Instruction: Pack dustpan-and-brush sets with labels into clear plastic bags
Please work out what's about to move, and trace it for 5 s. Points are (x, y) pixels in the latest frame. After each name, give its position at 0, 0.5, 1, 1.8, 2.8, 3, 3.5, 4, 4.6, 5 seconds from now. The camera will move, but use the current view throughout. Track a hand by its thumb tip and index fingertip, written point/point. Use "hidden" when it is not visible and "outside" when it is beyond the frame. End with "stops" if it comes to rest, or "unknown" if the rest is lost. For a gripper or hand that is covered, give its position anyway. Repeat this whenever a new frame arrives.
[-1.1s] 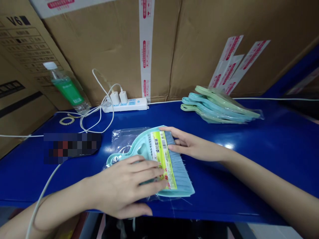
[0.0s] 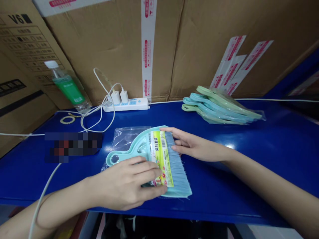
light blue dustpan-and-brush set: (154, 161) (154, 161) (154, 162) (154, 162) (139, 161) (139, 161) (131, 160) (127, 159) (127, 158) (130, 161)
yellow-green printed label: (160, 159) (167, 161) (171, 164) (160, 160) (149, 160) (147, 161) (140, 160) (135, 159) (135, 158) (138, 159)
left hand: (153, 192)/(166, 189) (150, 197)/(168, 190) (153, 199)/(167, 186) (156, 196)/(163, 177) (140, 151)/(145, 143) (146, 164)/(153, 157) (156, 197)/(162, 179) (154, 190)/(153, 177) (153, 193)/(160, 190) (158, 201)/(154, 200)
right hand: (170, 148)/(155, 130) (168, 143)/(154, 131) (168, 148)/(154, 130) (168, 144)/(158, 126) (161, 145)/(158, 129) (160, 145)/(163, 135) (159, 145)/(162, 138) (160, 146)/(159, 138) (162, 141)/(153, 134) (169, 141)/(166, 146)

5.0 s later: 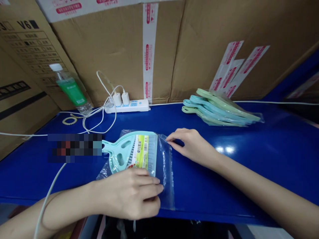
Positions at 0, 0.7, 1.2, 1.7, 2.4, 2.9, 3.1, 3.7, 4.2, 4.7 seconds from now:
light blue dustpan-and-brush set: (131, 161) (152, 151) (161, 138) (159, 136) (159, 137) (159, 137) (160, 139) (160, 139) (160, 140) (160, 143)
yellow-green printed label: (140, 160) (156, 156) (162, 141) (159, 140) (159, 143) (158, 145) (158, 147) (159, 148) (159, 149) (160, 152)
clear plastic bag: (141, 167) (158, 162) (164, 147) (161, 146) (161, 146) (161, 147) (161, 148) (161, 148) (160, 149) (161, 152)
left hand: (159, 201)/(155, 201) (158, 202)/(152, 203) (143, 160)/(143, 161) (143, 160)/(151, 150) (146, 162)/(151, 150) (142, 157)/(146, 154) (141, 154)/(147, 148) (139, 158)/(140, 161) (141, 154)/(140, 157) (143, 161)/(142, 166)
right hand: (170, 142)/(167, 147) (194, 151)/(186, 147) (182, 150)/(193, 148) (173, 151)/(174, 151) (171, 151)/(174, 153) (172, 150)/(174, 157) (172, 155)/(173, 160) (173, 158)/(174, 166) (185, 161)/(169, 164) (194, 169)/(184, 175)

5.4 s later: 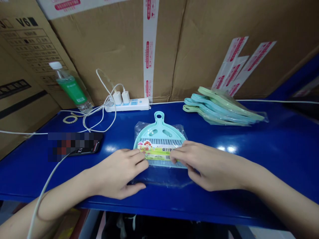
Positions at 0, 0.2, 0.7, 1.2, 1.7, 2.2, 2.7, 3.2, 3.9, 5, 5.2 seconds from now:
left hand: (145, 184)/(143, 174) (143, 177)/(140, 176) (141, 175)/(139, 178) (140, 167)/(139, 171) (141, 168)/(139, 171) (142, 170)/(140, 174) stops
right hand: (192, 168)/(181, 172) (180, 161)/(175, 166) (177, 160)/(168, 156) (176, 164)/(169, 156) (176, 162)/(168, 155) (176, 161)/(169, 156) (176, 161)/(169, 156) (176, 160)/(168, 156) (176, 161)/(168, 155) (177, 163)/(168, 155) (177, 164)/(168, 155)

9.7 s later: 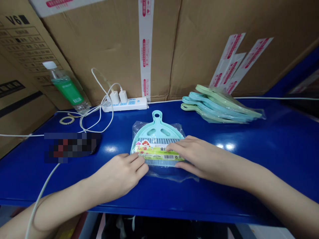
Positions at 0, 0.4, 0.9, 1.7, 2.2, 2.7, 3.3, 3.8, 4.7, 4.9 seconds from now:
left hand: (139, 171)/(140, 174) (138, 171)/(140, 174) (138, 171)/(140, 174) (138, 172)/(141, 175) (139, 171)/(140, 175) (138, 171)/(140, 174) (146, 176)/(141, 175) (146, 173)/(140, 174) (141, 172)/(138, 177) (141, 172)/(138, 176)

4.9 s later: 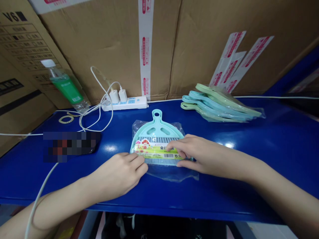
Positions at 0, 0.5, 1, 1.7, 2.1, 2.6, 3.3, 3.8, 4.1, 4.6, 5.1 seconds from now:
clear plastic bag: (159, 151) (160, 150) (160, 150) (160, 150) (159, 146) (159, 148) (159, 144) (160, 144) (159, 147) (156, 146) (156, 146)
left hand: (141, 171)/(138, 175) (141, 171)/(138, 175) (141, 172)/(138, 175) (140, 172)/(138, 175) (140, 168)/(139, 170) (142, 168)/(139, 169) (142, 156)/(137, 159) (139, 151)/(137, 154) (138, 154)/(139, 155) (138, 155)/(140, 152) (134, 155)/(138, 151)
right hand: (176, 162)/(168, 156) (176, 162)/(167, 156) (176, 161)/(167, 155) (176, 163)/(167, 156) (178, 163)/(173, 163) (180, 162)/(180, 170) (177, 160)/(182, 168) (175, 156)/(171, 156) (177, 160)/(169, 159) (177, 153)/(163, 151) (178, 151)/(165, 149)

